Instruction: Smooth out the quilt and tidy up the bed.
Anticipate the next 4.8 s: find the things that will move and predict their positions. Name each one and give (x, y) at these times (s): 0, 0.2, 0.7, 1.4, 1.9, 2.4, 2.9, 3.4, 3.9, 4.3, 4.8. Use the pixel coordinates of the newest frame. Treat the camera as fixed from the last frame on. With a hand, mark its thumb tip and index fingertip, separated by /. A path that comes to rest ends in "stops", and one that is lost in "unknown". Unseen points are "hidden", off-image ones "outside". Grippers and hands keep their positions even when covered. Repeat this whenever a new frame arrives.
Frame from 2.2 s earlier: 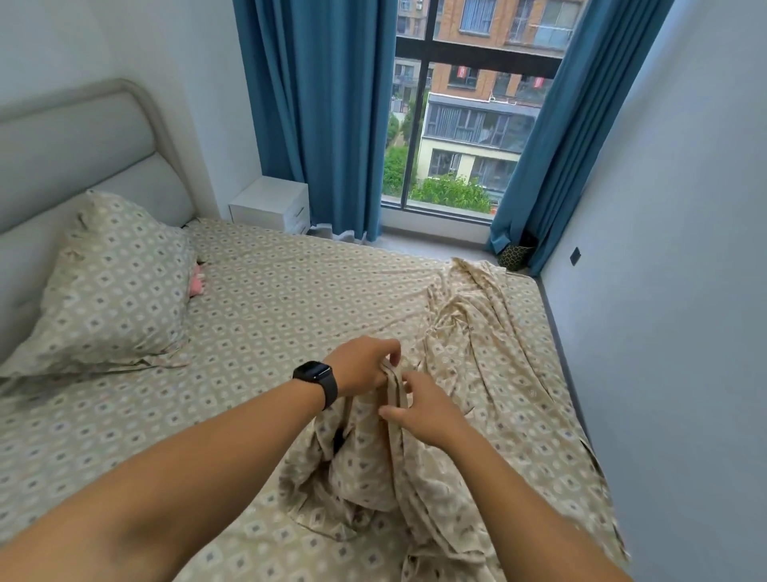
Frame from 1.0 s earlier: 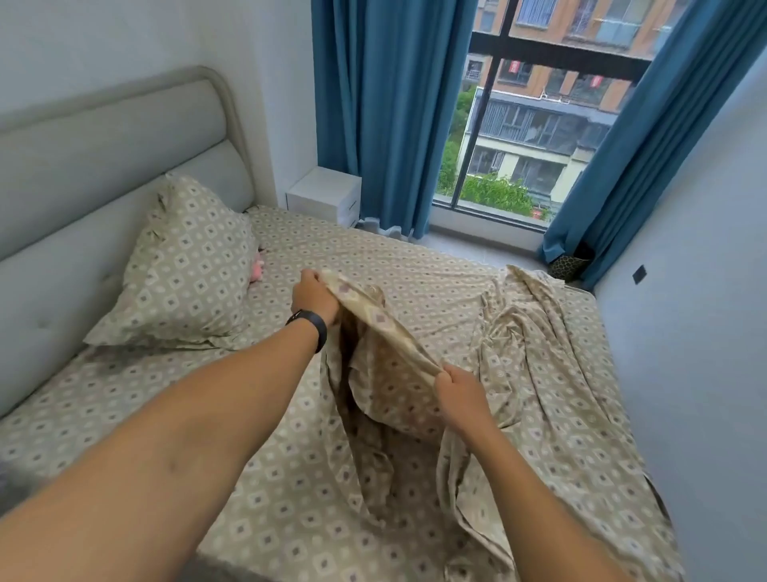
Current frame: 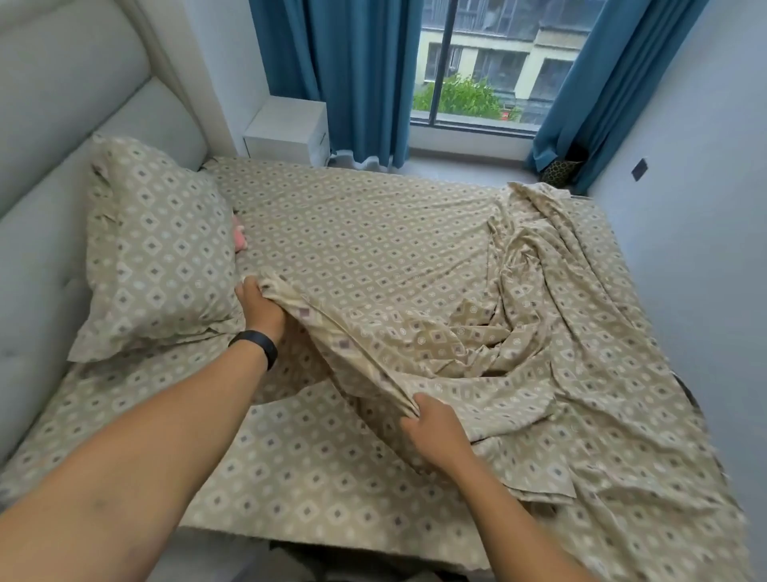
beige diamond-patterned quilt: (521, 366) (495, 355) (476, 360) (460, 377) (459, 387) (452, 400) (454, 398) (474, 389) (474, 389) (474, 389) (487, 421)
left hand: (258, 282)/(271, 279) (189, 154)/(213, 165) (113, 347)/(96, 338) (196, 450)/(200, 414) (298, 480)/(286, 491) (255, 551)/(260, 542) (311, 541)/(318, 547) (450, 518)/(456, 525) (493, 560)/(489, 567) (560, 567)/(565, 575) outside
right hand: (405, 419)/(418, 422) (353, 381)/(360, 382) (308, 403)/(299, 398) (345, 478)/(331, 481) (339, 469)/(332, 462) (347, 560)/(344, 551) (419, 547)/(415, 537) (572, 525)/(560, 521) outside outside (607, 573)/(596, 561)

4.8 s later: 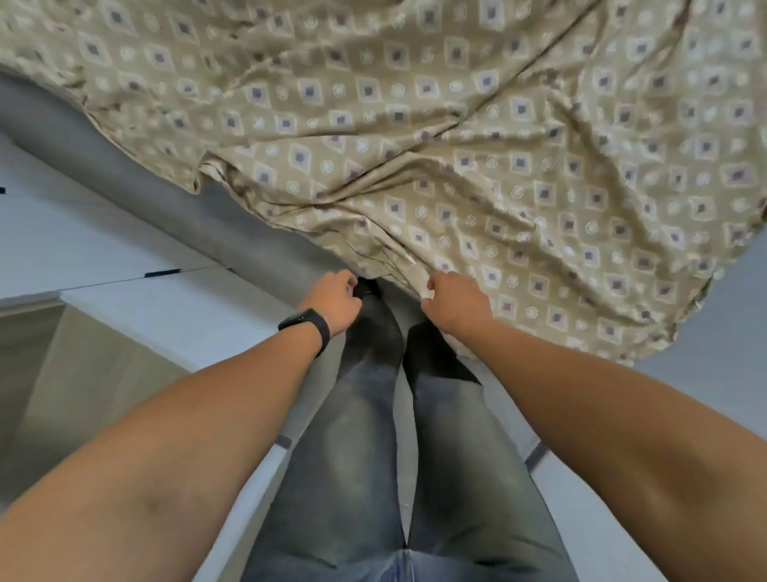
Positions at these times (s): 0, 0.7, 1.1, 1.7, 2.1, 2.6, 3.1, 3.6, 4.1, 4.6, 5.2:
beige diamond-patterned quilt: (443, 120) (424, 159) (426, 174) (439, 147) (497, 23) stops
left hand: (354, 300)/(354, 287) (358, 284)/(365, 273) (364, 273)/(374, 261) (378, 310)/(381, 311) (502, 317)/(511, 310) unknown
right hand: (428, 298)/(431, 288) (429, 334)/(427, 340) (421, 331)/(420, 335) (410, 318)/(410, 318) (607, 371)/(587, 348) unknown

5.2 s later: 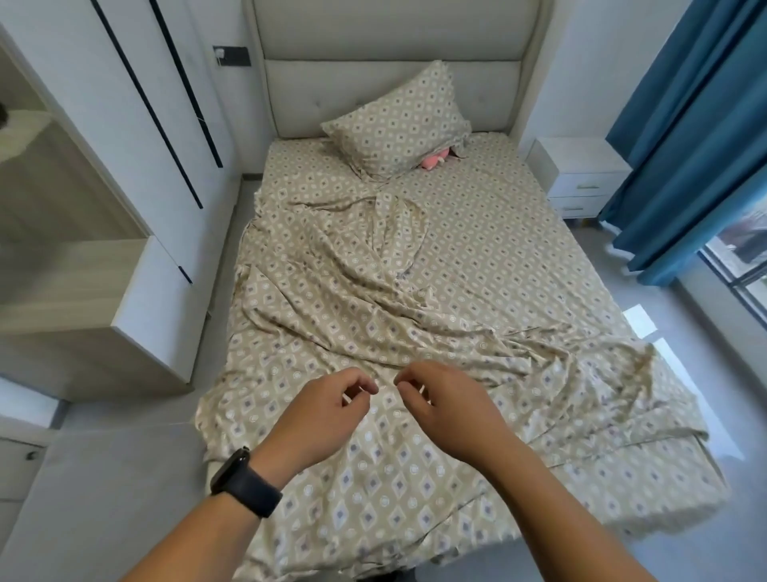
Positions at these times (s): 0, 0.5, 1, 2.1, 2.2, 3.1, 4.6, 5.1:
beige diamond-patterned quilt: (395, 342) (395, 342) (395, 342) (395, 342) (395, 342) (450, 406) (506, 375) (540, 379)
left hand: (369, 388)/(380, 391) (475, 398)/(486, 403) (639, 390)/(644, 392) (723, 433)/(724, 435) (719, 441)/(720, 443) (627, 452)/(627, 452) outside outside
right hand: (401, 381)/(395, 385) (511, 389)/(501, 391) (670, 364)/(655, 362) (757, 406)/(751, 407) (746, 409)/(754, 417) (672, 437)/(660, 435) outside outside

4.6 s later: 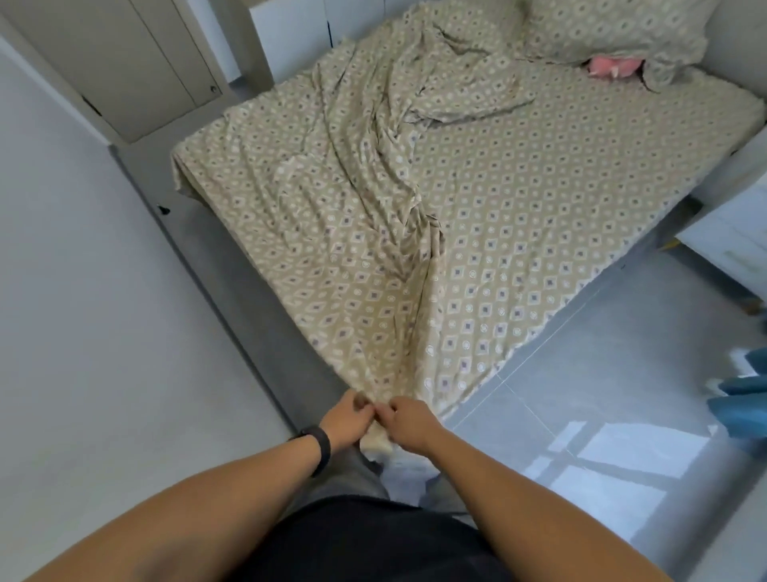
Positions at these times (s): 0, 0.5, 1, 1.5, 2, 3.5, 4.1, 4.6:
beige diamond-patterned quilt: (354, 192) (360, 206) (358, 212) (357, 222) (390, 220) (370, 209) (370, 209) (373, 230)
left hand: (375, 408)/(369, 412) (420, 468)/(417, 442) (461, 507)/(455, 491) (484, 539)/(474, 520) (536, 564)/(525, 545) (541, 522)/(543, 523) (664, 320)/(669, 328) (521, 258)/(511, 264)
right hand: (376, 402)/(387, 423) (448, 445)/(450, 430) (455, 458)/(446, 463) (482, 495)/(486, 497) (509, 362)/(507, 369) (623, 444)/(616, 452) (693, 265)/(676, 275) (573, 216)/(566, 224)

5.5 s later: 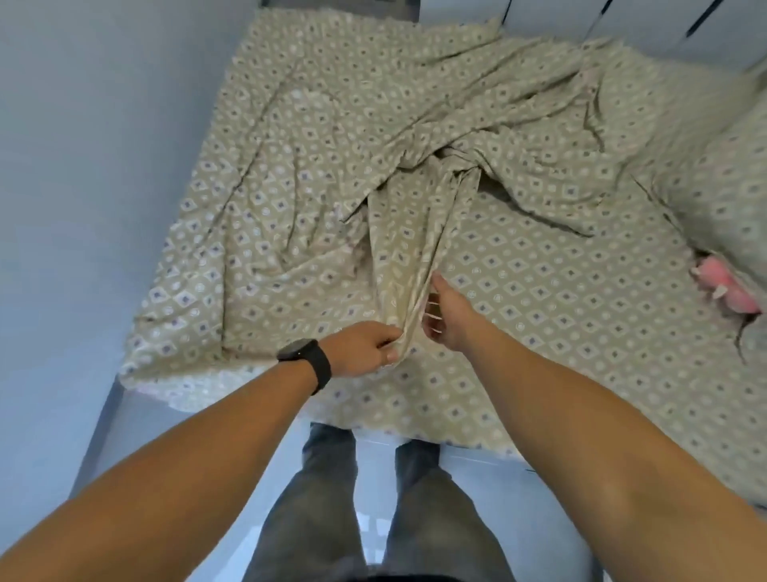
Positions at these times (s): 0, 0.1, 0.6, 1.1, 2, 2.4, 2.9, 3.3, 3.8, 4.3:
beige diamond-patterned quilt: (360, 180) (379, 182) (369, 195) (367, 229) (408, 211) (424, 207) (421, 266) (401, 324) (429, 319) (548, 341)
left hand: (397, 350)/(392, 359) (385, 374)/(371, 383) (372, 456)/(370, 447) (435, 452)/(425, 461) (530, 381)/(542, 391) (576, 416)/(575, 439) (536, 496)/(530, 458) outside (664, 579)/outside outside/(748, 567)
right hand: (434, 271)/(420, 299) (446, 266)/(438, 290) (448, 345)/(441, 350) (460, 465)/(466, 494) (578, 354)/(596, 381) (551, 324)/(557, 342) (667, 421)/(694, 468) (708, 521)/(668, 521) outside/(750, 415) outside

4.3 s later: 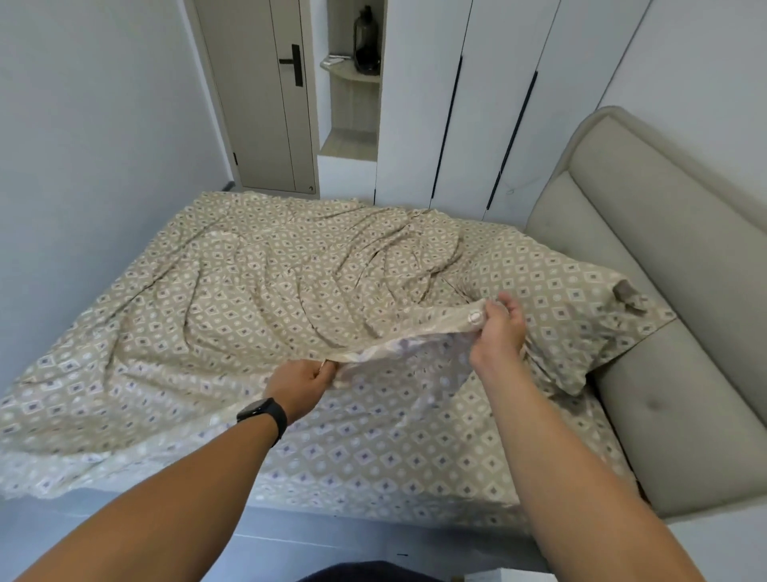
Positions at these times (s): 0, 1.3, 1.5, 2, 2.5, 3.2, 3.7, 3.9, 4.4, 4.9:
beige diamond-patterned quilt: (258, 306) (325, 311) (326, 320) (368, 312) (356, 324) (378, 314) (310, 316) stops
left hand: (335, 360)/(311, 387) (496, 348)/(491, 346) (521, 367)/(517, 378) (536, 318)/(529, 324) (485, 427)/(488, 430) (493, 429)/(494, 432) (498, 449)/(503, 445) (453, 451)/(461, 449) (215, 504)/(232, 496) outside
right hand: (486, 305)/(491, 295) (513, 345)/(505, 324) (539, 379)/(533, 378) (674, 231)/(672, 213) (601, 402)/(594, 402) (628, 420)/(612, 415) (612, 476)/(606, 468) (547, 465)/(540, 460) (244, 461)/(240, 467) outside

